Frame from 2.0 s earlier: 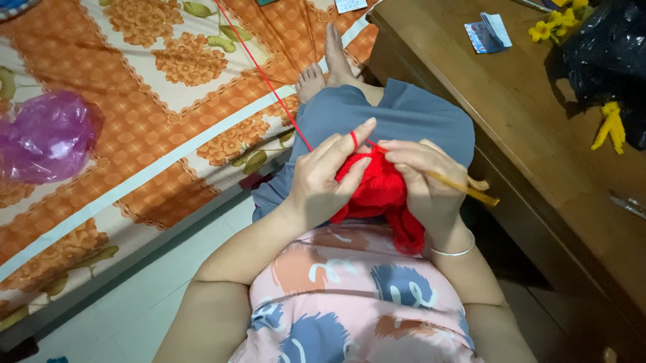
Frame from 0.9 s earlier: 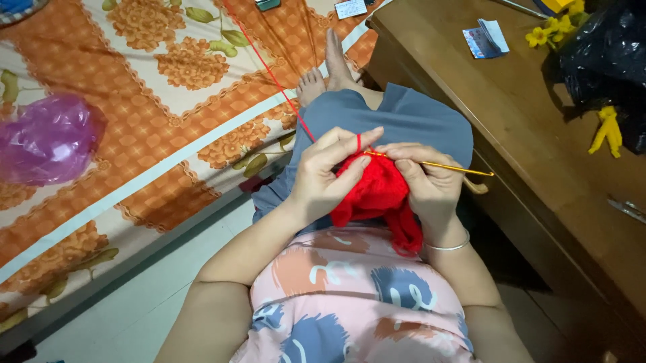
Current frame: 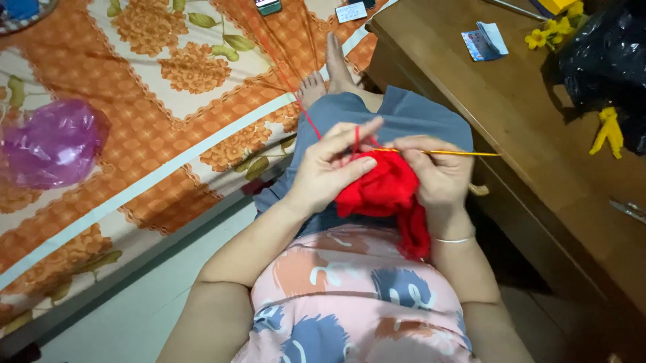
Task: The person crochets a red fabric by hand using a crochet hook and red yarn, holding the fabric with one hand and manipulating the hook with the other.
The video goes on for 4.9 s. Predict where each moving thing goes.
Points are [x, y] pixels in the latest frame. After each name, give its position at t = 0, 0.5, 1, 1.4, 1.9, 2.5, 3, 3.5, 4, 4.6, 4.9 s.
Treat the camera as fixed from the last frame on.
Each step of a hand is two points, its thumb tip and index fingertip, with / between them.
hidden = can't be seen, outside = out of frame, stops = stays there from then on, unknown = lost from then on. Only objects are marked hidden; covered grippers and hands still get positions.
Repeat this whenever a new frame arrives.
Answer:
red crocheted fabric: [384, 188] [379, 188] [380, 195] [376, 197] [370, 197] [380, 193] [377, 193] [379, 191] [369, 195] [374, 191] [372, 190]
gold crochet hook: [436, 152] [426, 155] [426, 167] [433, 171] [441, 170] [431, 162] [444, 153] [453, 163] [408, 194] [438, 159] [425, 167]
left hand: [379, 167]/[379, 129] [374, 159]/[386, 148] [382, 171]/[369, 120] [376, 167]/[371, 122] [366, 167]/[376, 131] [380, 168]/[377, 128] [373, 162]/[376, 129] [373, 163]/[374, 128] [375, 159]/[374, 127] [369, 158]/[376, 138] [367, 156]/[374, 132]
right hand: [406, 155]/[404, 151] [397, 143]/[393, 138] [402, 162]/[396, 156] [398, 163]/[394, 160] [414, 165]/[398, 166] [400, 158]/[392, 157] [415, 153]/[407, 155] [410, 155]/[402, 155] [386, 160]/[378, 164] [423, 157]/[411, 159] [394, 160]/[391, 158]

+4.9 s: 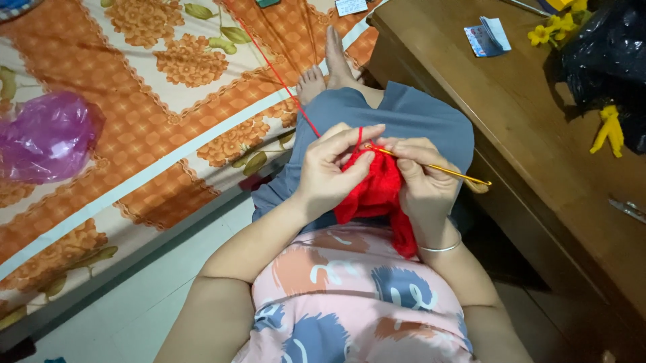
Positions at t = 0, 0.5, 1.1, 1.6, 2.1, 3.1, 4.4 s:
gold crochet hook: [430, 165] [429, 167] [430, 166] [420, 145] [436, 174] [448, 175] [424, 171]
left hand: [371, 153]/[379, 129] [368, 162]/[379, 146] [376, 160]/[374, 127] [375, 156]/[370, 127] [382, 163]/[377, 118] [367, 165]/[382, 127] [386, 157]/[389, 120]
right hand: [398, 157]/[395, 155] [391, 159]/[390, 158] [401, 154]/[400, 150] [415, 145]/[407, 137] [396, 163]/[396, 159] [408, 164]/[400, 169] [391, 162]/[389, 153]

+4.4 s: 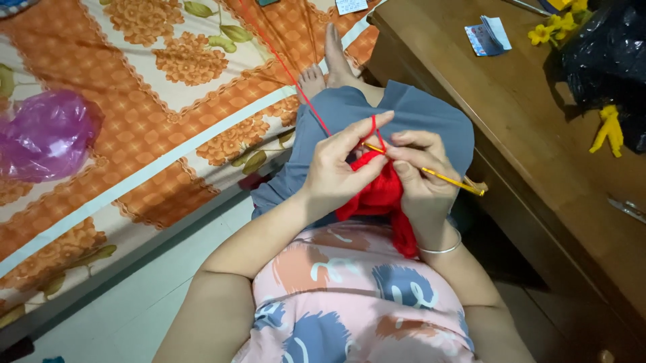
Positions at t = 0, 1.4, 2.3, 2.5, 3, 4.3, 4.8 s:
gold crochet hook: [424, 169] [440, 142] [458, 148] [458, 146] [456, 154] [448, 146] [452, 150]
red yarn strand: [300, 90] [288, 86] stops
left hand: [386, 156]/[389, 118] [370, 151]/[362, 100] [367, 150]/[359, 99] [367, 149]/[360, 99] [368, 151]/[362, 102] stops
right hand: [391, 161]/[389, 151] [412, 150]/[407, 147] [424, 147]/[416, 150] [427, 144]/[419, 148] [417, 152]/[410, 153] stops

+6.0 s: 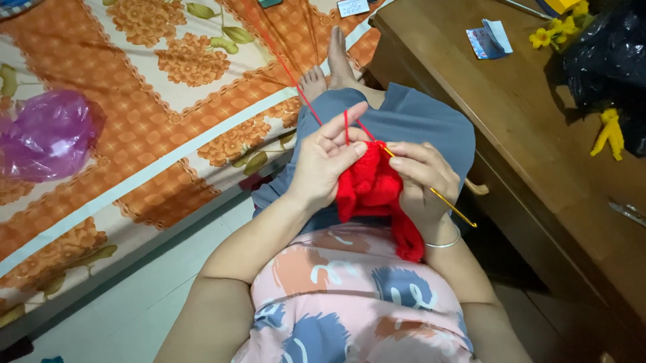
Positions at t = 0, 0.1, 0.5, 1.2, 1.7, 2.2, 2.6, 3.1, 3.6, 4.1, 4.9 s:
gold crochet hook: [430, 188] [434, 187] [435, 162] [418, 144] [420, 170] [436, 173] [447, 167] [439, 150] [438, 153] [451, 154] [445, 185]
red yarn strand: [297, 87] [293, 88] [292, 88] [299, 93] [292, 96] [288, 89] [290, 86] [295, 89] [294, 94] [289, 93] [288, 99]
left hand: [368, 148]/[361, 107] [365, 146]/[359, 106] [366, 148]/[360, 111] [372, 153]/[369, 130] [380, 170]/[358, 108] [373, 161]/[358, 101] [369, 164]/[369, 107] [377, 158]/[374, 107] [372, 163]/[369, 116] [368, 159]/[367, 116] [369, 158]/[371, 120]
right hand: [395, 158]/[384, 162] [398, 159]/[386, 164] [406, 155]/[397, 156] [411, 139]/[400, 133] [395, 165]/[391, 159] [394, 161]/[390, 160] [410, 160]/[399, 164] [419, 152]/[407, 156] [413, 150]/[403, 154] [421, 151]/[412, 154] [396, 154]/[390, 160]

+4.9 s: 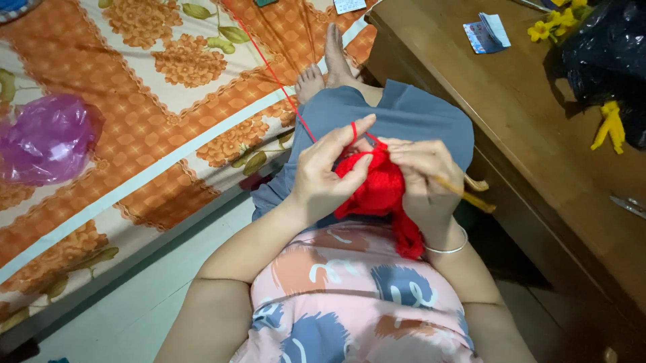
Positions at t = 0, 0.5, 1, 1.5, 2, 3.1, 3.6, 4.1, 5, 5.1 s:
red crocheted fabric: [378, 189] [374, 188] [378, 185] [394, 204] [382, 187] [374, 189] [372, 194] [372, 195] [376, 189] [376, 190]
gold crochet hook: [444, 183] [436, 189] [424, 163] [465, 171] [439, 158] [431, 166] [449, 172] [455, 169] [444, 146] [446, 146]
red yarn strand: [286, 96] [290, 87] [292, 90] [283, 109] [289, 92] [283, 93] stops
left hand: [368, 155]/[369, 117] [367, 148]/[367, 115] [371, 150]/[371, 123] [341, 188]/[357, 169] [385, 165]/[357, 95] [384, 155]/[338, 73] [378, 161]/[354, 80] [373, 163]/[365, 96] [368, 158]/[355, 96] [367, 158]/[354, 96]
right hand: [395, 151]/[389, 157] [400, 163]/[394, 167] [399, 155]/[390, 151] [441, 172]/[436, 172] [410, 154]/[404, 151] [400, 158]/[397, 153] [412, 160]/[403, 163] [425, 158]/[409, 166] [426, 143]/[419, 139] [427, 144]/[419, 140]

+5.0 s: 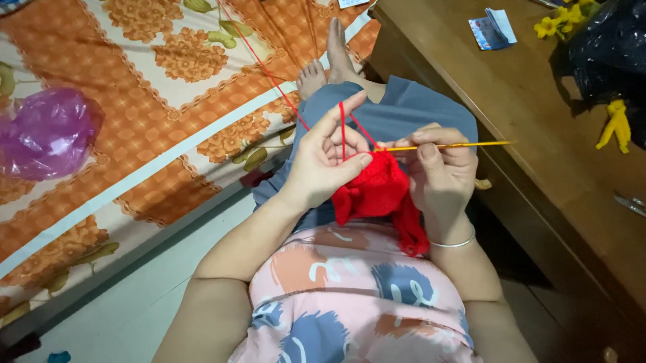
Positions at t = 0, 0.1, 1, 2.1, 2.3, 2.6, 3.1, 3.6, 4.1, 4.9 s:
gold crochet hook: [444, 146] [446, 146] [409, 192] [424, 146] [420, 144] [430, 174] [450, 180] [459, 165] [431, 164] [443, 149]
red yarn strand: [280, 91] [280, 91] [283, 93] [289, 105] [291, 96] [292, 98] [283, 94] [284, 95] [288, 96] [280, 99]
left hand: [368, 158]/[355, 96] [367, 158]/[354, 95] [371, 155]/[347, 98] [381, 154]/[389, 151] [372, 153]/[365, 123] [383, 168]/[365, 108] [377, 168]/[372, 114] [369, 164]/[375, 122] [383, 157]/[377, 115] [366, 161]/[365, 125]
right hand: [426, 143]/[419, 139] [427, 144]/[419, 140] [378, 160]/[373, 164] [412, 144]/[410, 134] [418, 145]/[415, 135] [392, 162]/[398, 162] [411, 164]/[407, 167] [440, 161]/[424, 161] [406, 157]/[401, 154] [432, 145]/[425, 141]

